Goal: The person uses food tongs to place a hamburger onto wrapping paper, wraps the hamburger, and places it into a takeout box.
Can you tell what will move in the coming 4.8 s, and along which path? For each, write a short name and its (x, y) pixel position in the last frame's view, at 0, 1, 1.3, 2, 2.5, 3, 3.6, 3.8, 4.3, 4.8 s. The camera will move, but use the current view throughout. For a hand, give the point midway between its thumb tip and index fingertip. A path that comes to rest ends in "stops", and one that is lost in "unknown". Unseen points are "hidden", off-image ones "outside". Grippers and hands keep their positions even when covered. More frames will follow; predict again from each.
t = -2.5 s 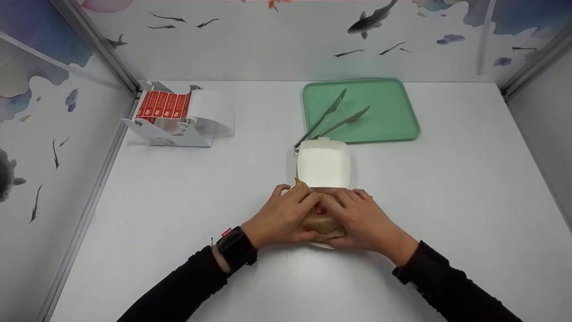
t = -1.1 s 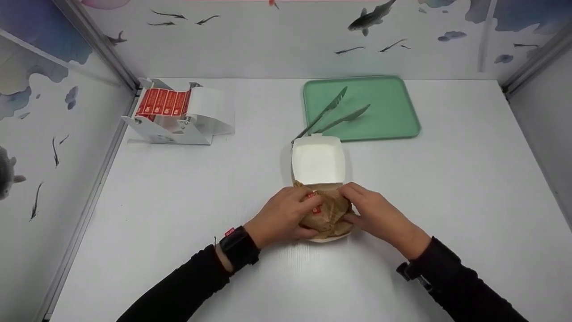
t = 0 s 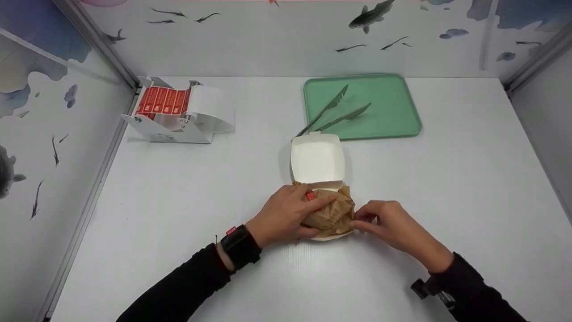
hamburger wrapped in brown paper: (325, 211) (325, 212) (324, 211) (323, 211) (322, 211) (322, 211) (315, 210) (312, 210) stops
left hand: (332, 215) (332, 215) (331, 215) (331, 215) (332, 214) (334, 215) (331, 213) (318, 212) (303, 239) (308, 235)
right hand: (355, 226) (356, 203) (350, 198) (351, 193) (341, 207) (341, 213) (321, 201) stops

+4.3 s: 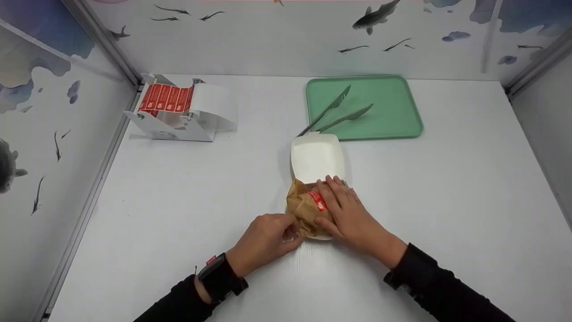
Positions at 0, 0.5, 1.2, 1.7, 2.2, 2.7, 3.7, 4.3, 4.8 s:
left hand: (304, 238) (309, 234) (311, 247) (297, 206) (305, 203) (301, 206) (308, 195) (305, 202) (305, 206)

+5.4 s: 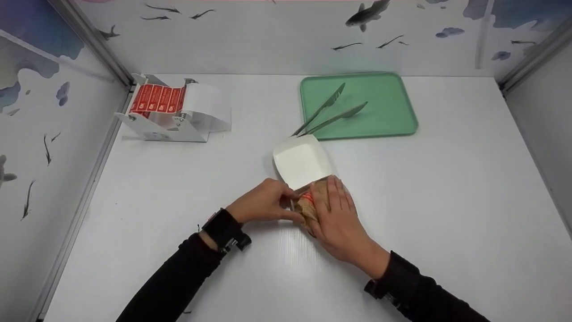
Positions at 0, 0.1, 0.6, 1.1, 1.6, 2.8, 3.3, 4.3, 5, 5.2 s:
hamburger wrapped in brown paper: (312, 206) (312, 206) (316, 209) (317, 209) (317, 209) (317, 205) (316, 204) (323, 205) stops
red and white clamshell takeout box: (311, 183) (311, 183) (311, 183) (311, 183) (310, 183) (314, 180) (315, 179) (321, 180) stops
left hand: (307, 215) (306, 212) (305, 212) (308, 212) (308, 217) (307, 203) (308, 217) (314, 202) (322, 210) (328, 211)
right hand: (316, 202) (315, 202) (322, 203) (325, 201) (330, 202) (331, 198) (330, 198) (340, 197) (346, 158) (344, 157)

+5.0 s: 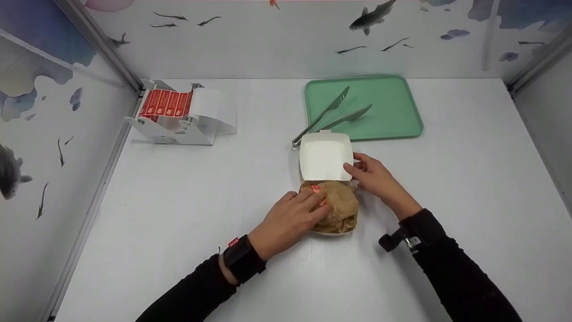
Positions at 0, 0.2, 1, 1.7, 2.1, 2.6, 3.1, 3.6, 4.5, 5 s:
hamburger wrapped in brown paper: (330, 207) (330, 208) (329, 207) (332, 217) (328, 219) (327, 223) hidden hidden hidden hidden
red and white clamshell takeout box: (327, 182) (327, 182) (329, 189) (328, 196) (328, 197) (328, 198) (328, 200) stops
left hand: (326, 213) (332, 213) (333, 215) (319, 213) (310, 208) (308, 201) (309, 198) (308, 199) (311, 203) (313, 205)
right hand: (350, 160) (348, 159) (352, 163) (353, 190) (353, 193) (355, 199) (356, 206) (359, 200) (354, 223) (352, 229)

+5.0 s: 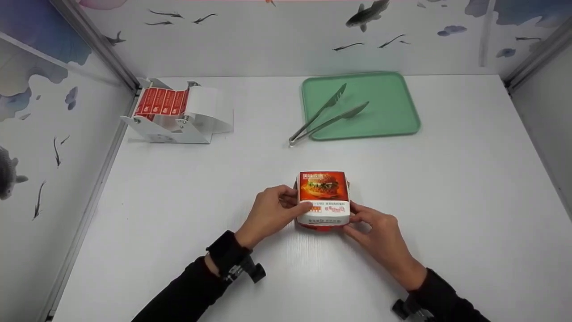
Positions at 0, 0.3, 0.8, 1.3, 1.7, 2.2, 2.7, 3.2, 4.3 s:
red and white clamshell takeout box: (323, 199) (322, 200) (320, 198) (317, 197) (328, 191) (316, 198) (312, 183) (319, 183) (323, 185)
left hand: (310, 202) (307, 204) (304, 201) (302, 196) (310, 192) (312, 170) (308, 165) (311, 157) (314, 161)
right hand: (350, 226) (353, 227) (349, 215) (346, 197) (347, 181) (337, 180) (328, 186) (321, 193) (325, 182)

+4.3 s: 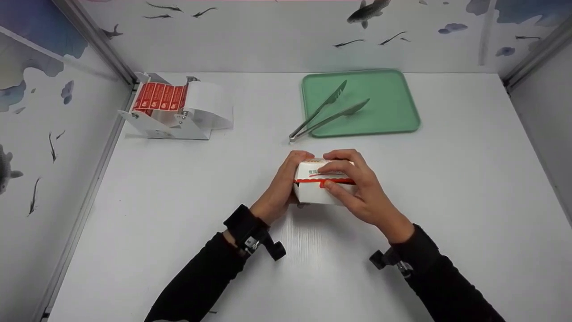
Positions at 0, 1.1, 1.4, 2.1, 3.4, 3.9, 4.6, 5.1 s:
left hand: (315, 158) (320, 175) (319, 175) (319, 173) (316, 171) (318, 171) (322, 175) (311, 161)
right hand: (327, 178) (331, 180) (332, 182) (328, 191) (343, 173) (334, 193) (325, 198) (324, 206)

